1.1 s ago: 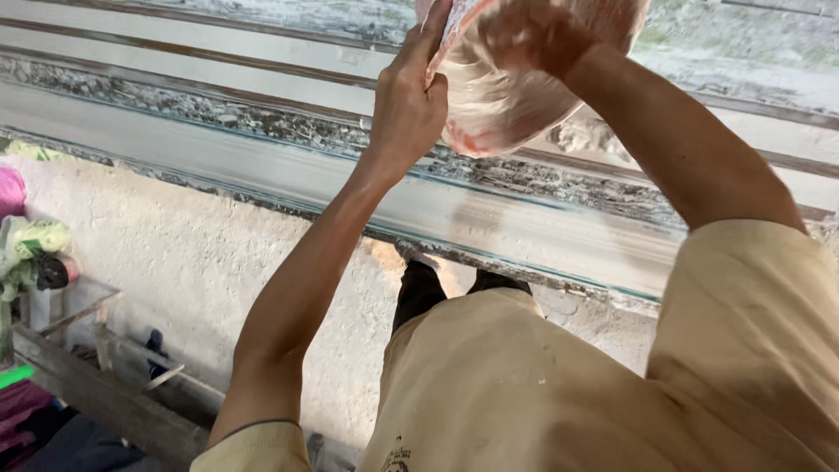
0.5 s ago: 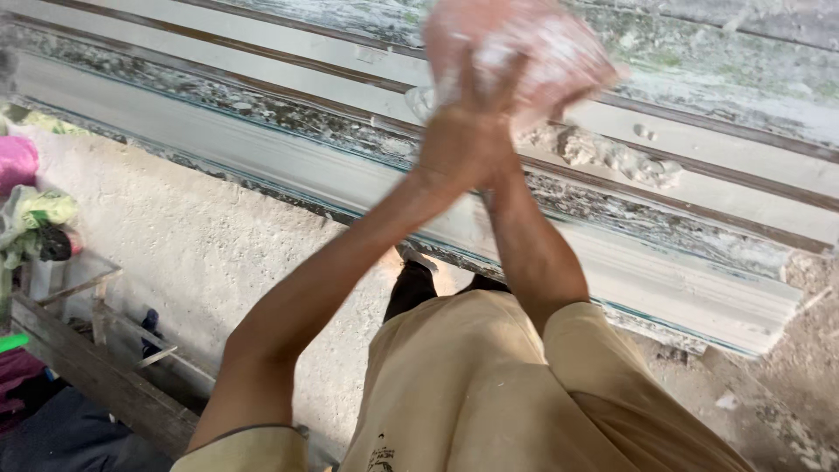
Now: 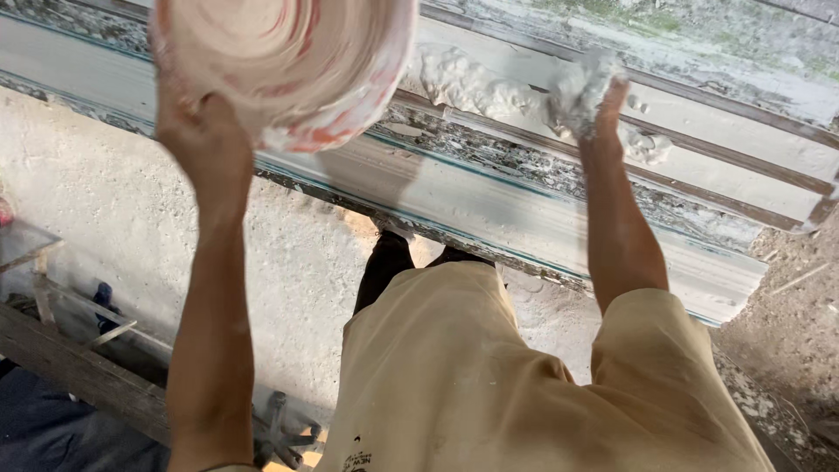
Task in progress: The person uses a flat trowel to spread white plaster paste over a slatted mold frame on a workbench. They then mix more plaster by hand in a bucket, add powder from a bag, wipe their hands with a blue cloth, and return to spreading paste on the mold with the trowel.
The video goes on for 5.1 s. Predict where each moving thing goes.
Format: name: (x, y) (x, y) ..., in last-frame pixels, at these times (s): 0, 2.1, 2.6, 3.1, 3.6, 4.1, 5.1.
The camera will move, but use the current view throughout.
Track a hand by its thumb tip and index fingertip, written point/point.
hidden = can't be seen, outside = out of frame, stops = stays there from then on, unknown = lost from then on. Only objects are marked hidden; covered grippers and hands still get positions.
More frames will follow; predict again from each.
plaster-coated red bucket: (282, 46) outside outside outside outside outside outside
left hand: (213, 97)/(160, 33) outside outside outside outside outside outside
right hand: (629, 41)/(596, 51) outside outside outside outside outside outside

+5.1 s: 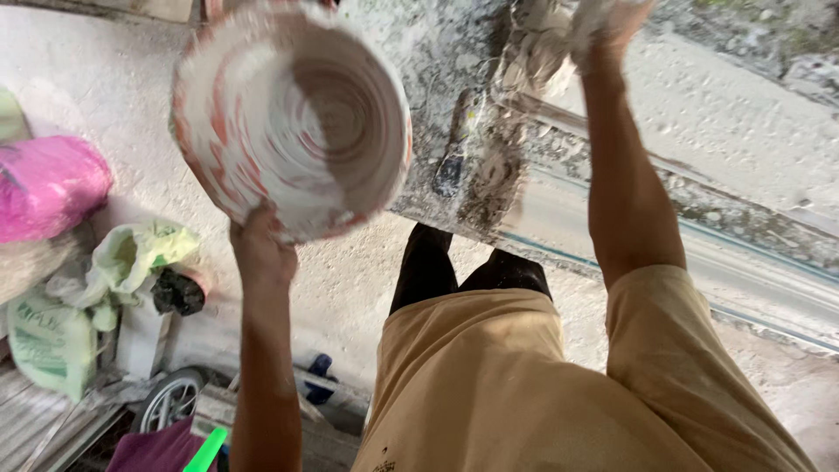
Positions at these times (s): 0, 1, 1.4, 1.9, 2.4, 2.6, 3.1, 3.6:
plaster-coated red bucket: (291, 121) (342, 145) stops
dark flat trowel: hidden hidden (755, 41) (548, 28) (586, 23) (578, 41) (603, 23) (555, 26)
left hand: (272, 204)/(257, 186) (436, 277)/(424, 255) (663, 143)/(769, 119) (561, 86)/(552, 43) (623, 54)/(583, 26) (625, 65)/(586, 29) (616, 68)/(593, 22) (565, 54)/(547, 8)
right hand: outside outside (808, 113)/(832, 92) (580, 73)/(598, 37) (547, 54)/(538, 36) (582, 17)/(544, 23) (569, 48)/(559, 34) (539, 69)/(544, 46)

